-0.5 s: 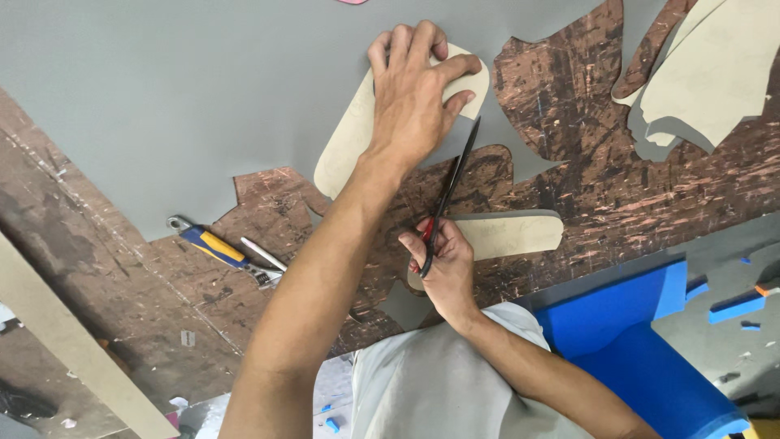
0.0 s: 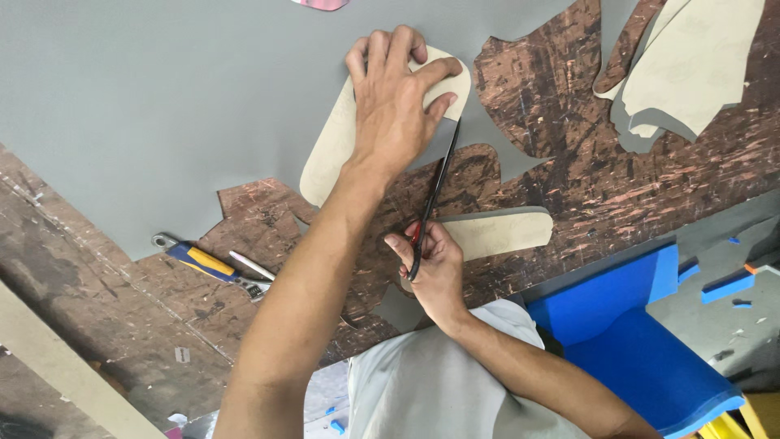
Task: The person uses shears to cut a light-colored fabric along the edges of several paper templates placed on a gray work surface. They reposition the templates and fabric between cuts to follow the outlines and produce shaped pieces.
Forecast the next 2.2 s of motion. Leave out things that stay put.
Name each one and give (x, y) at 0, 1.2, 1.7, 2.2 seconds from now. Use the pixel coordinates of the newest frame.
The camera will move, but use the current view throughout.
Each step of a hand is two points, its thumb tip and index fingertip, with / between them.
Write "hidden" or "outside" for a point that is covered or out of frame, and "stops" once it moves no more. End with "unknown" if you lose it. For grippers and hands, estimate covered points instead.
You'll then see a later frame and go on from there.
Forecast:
black shears with red handle: (431, 204) (451, 178) (467, 167) (487, 156)
right hand: (390, 239)/(405, 236) (416, 221)/(429, 219) (439, 220)/(452, 215) (468, 212)/(481, 204)

